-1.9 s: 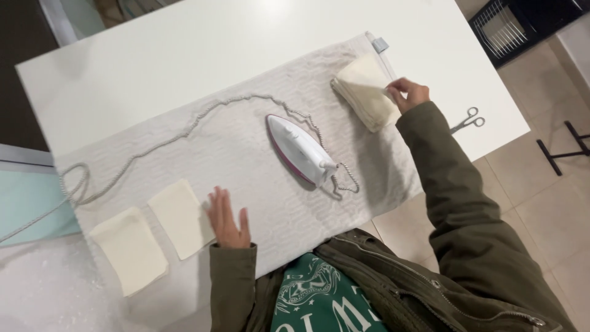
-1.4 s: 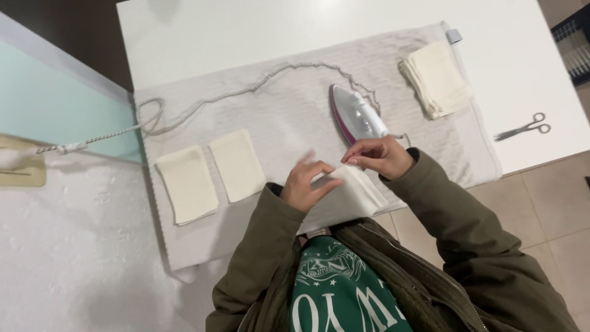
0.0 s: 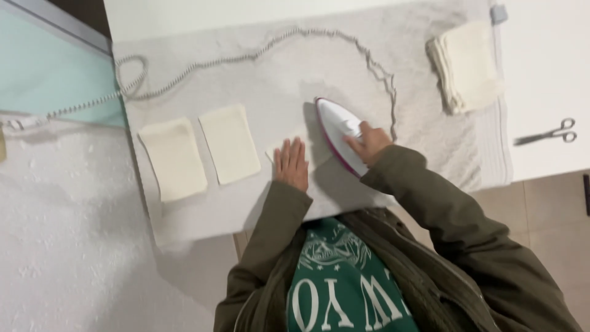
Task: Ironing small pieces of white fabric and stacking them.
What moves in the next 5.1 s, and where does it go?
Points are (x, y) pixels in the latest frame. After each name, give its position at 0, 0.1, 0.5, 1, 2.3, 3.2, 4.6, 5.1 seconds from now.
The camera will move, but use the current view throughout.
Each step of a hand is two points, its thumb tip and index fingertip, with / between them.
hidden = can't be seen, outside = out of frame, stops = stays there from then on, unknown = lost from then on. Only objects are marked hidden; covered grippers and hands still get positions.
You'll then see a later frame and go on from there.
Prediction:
white and purple iron: (344, 134) (331, 153) (337, 143) (365, 159) (401, 132) (322, 157) stops
small white fabric piece: (310, 148) (307, 154) (305, 153) (312, 153) (338, 141) (342, 135) (349, 134) (349, 134)
left hand: (305, 166)/(302, 149) (306, 167)/(301, 146) (308, 169)/(290, 149) (310, 171)/(290, 148) (303, 142)/(301, 141) (298, 151)/(295, 153) (292, 161)/(293, 161) (285, 199)/(281, 206)
right hand: (346, 139)/(361, 133) (334, 156)/(348, 146) (338, 144)/(353, 139) (367, 158)/(384, 154) (402, 140)/(417, 132) (324, 160)/(340, 155) (326, 162)/(343, 156) (328, 163)/(342, 155)

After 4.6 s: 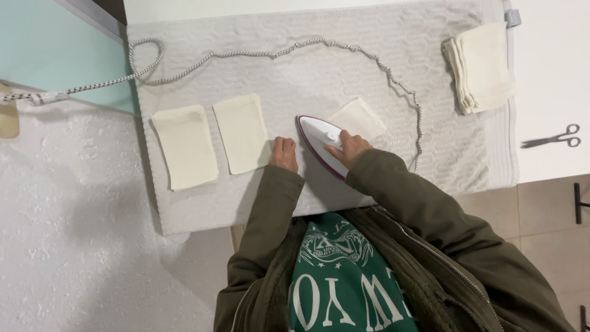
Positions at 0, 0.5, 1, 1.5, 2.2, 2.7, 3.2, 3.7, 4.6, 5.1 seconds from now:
white and purple iron: (325, 144) (327, 145) (329, 148) (328, 145) (329, 140) (335, 137) (343, 139) (351, 135) (354, 122) (359, 123)
small white fabric piece: (351, 121) (351, 121) (351, 121) (351, 121) (351, 121) (353, 118) (334, 135) (328, 135) (332, 135) (332, 133)
left hand: (293, 145)/(293, 146) (283, 183)/(278, 191) (289, 169)/(295, 160) (290, 170)/(296, 162) (304, 164)/(308, 144) (319, 156)/(309, 144) (320, 157)/(307, 144) (322, 151)/(311, 136) (331, 148)/(320, 124) (330, 148)/(319, 124)
right hand: (327, 149)/(344, 145) (329, 150)/(343, 143) (330, 151)/(346, 142) (331, 147)/(347, 141) (333, 144)/(350, 142) (338, 142)/(354, 136) (345, 139)/(363, 134) (352, 135)/(368, 132) (357, 126)/(375, 125) (361, 125)/(380, 125)

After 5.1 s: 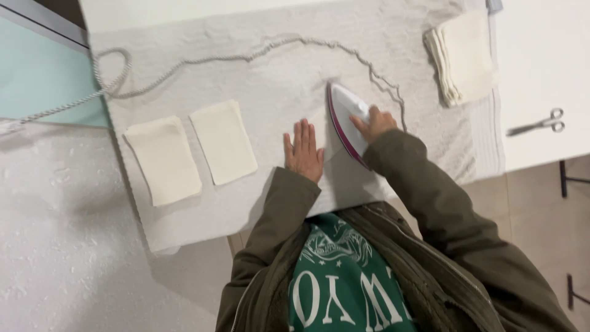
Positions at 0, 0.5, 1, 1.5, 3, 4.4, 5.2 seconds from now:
white and purple iron: (350, 120) (369, 124) (333, 122) (334, 130) (323, 128) (351, 121) (391, 100)
small white fabric piece: (324, 134) (331, 129) (320, 132) (320, 136) (337, 113) (322, 139) (333, 132)
left hand: (322, 149)/(310, 125) (323, 150)/(310, 125) (316, 153)/(300, 131) (316, 154)/(299, 132) (313, 159)/(301, 139) (312, 158)/(299, 140) (309, 139)/(301, 136)
right hand: (353, 123)/(372, 121) (368, 121)/(385, 120) (330, 123)/(347, 119) (335, 133)/(351, 125) (328, 131)/(346, 126) (352, 118)/(371, 117) (354, 104)/(349, 84)

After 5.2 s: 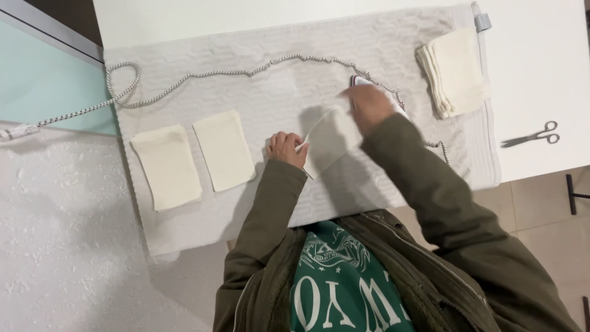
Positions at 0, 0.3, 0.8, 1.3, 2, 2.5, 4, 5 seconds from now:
white and purple iron: (380, 100) (380, 100) (380, 100) (370, 117) (321, 137) (299, 142) (304, 144) (323, 133)
small white fabric piece: (330, 140) (318, 139) (308, 140) (311, 143) (301, 151) (314, 132) (326, 127) (302, 149)
left hand: (307, 147)/(299, 144) (297, 147)/(291, 143) (296, 172)/(302, 166) (280, 167)/(286, 158) (284, 148)/(277, 144) (279, 146)/(274, 135) (286, 170)/(284, 163) (300, 164)/(292, 144)
right hand: (350, 112)/(344, 93) (329, 130)/(326, 125) (342, 143)/(337, 140) (375, 112)/(388, 117) (325, 138)/(343, 136) (303, 147)/(322, 144) (309, 149)/(328, 145) (325, 134)/(345, 136)

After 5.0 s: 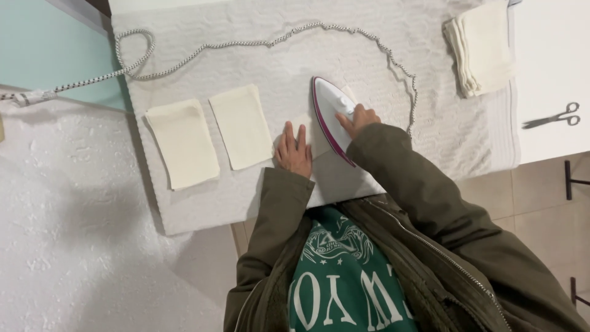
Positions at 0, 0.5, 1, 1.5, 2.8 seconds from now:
white and purple iron: (336, 115) (345, 110) (367, 114) (402, 99) (402, 99)
small white fabric piece: (312, 132) (315, 128) (322, 125) (335, 118) (310, 140)
left hand: (309, 147)/(302, 126) (308, 145)/(301, 124) (308, 146)/(299, 126) (308, 126)/(300, 122) (302, 129)/(285, 119)
right hand: (337, 117)/(357, 120) (346, 110)/(367, 113) (369, 112)/(387, 116) (363, 108)/(358, 85) (304, 132)/(293, 118)

